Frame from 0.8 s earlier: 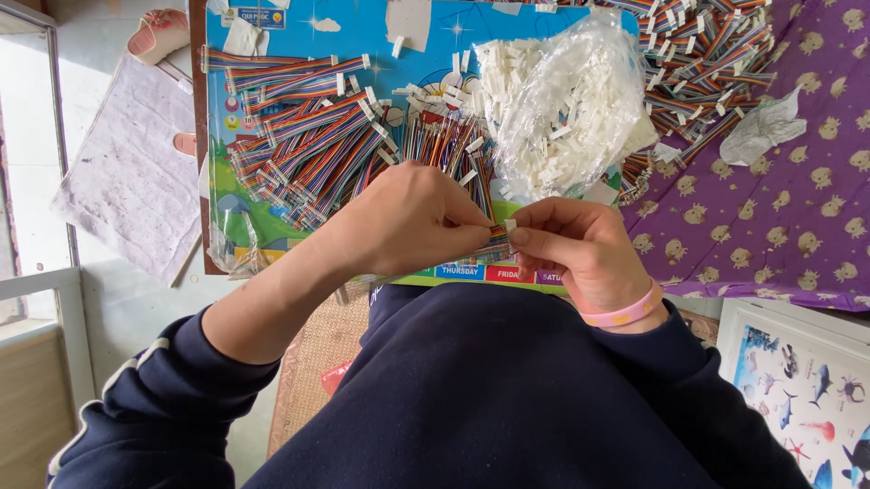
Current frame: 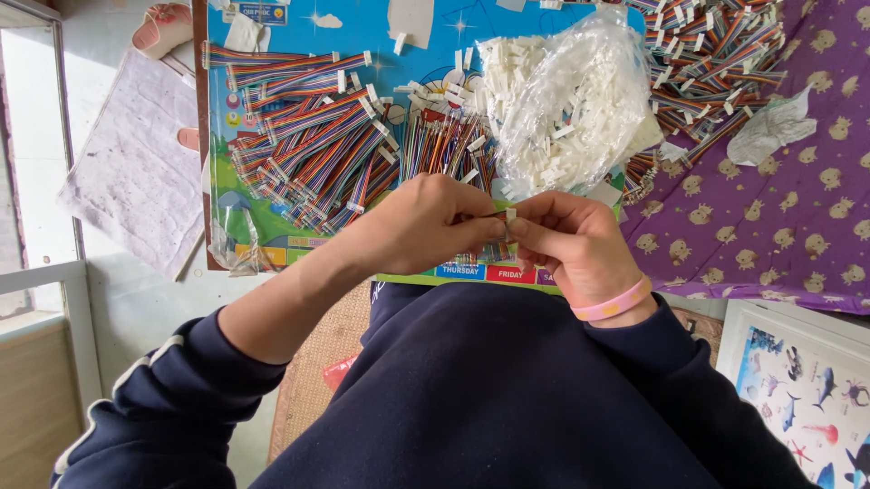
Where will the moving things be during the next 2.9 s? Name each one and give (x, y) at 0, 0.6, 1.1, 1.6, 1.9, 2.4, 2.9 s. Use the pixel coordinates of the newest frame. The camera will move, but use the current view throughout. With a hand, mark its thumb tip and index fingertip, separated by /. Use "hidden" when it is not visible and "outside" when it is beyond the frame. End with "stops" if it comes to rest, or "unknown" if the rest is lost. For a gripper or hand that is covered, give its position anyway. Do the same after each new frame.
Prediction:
rainbow ribbon cable with white connector: (495, 239) (444, 212) (255, 170) stops
rainbow ribbon cable: hidden hidden hidden hidden (400, 144) (451, 170) (449, 145)
handful of white plastic connectors: hidden hidden hidden (571, 132) (586, 161) (497, 233) (509, 255)
left hand: (495, 223)/(487, 246) (439, 191)/(439, 204) (380, 168)/(375, 143) (414, 221)/(393, 217) (386, 181)/(373, 153) (456, 203)/(449, 180) (508, 209)/(482, 253)
right hand: (509, 226)/(512, 220) (496, 192)/(491, 194) (509, 152)/(532, 131) (572, 79)/(555, 103) (589, 116)/(575, 105) (466, 197)/(462, 224) (479, 223)/(484, 246)

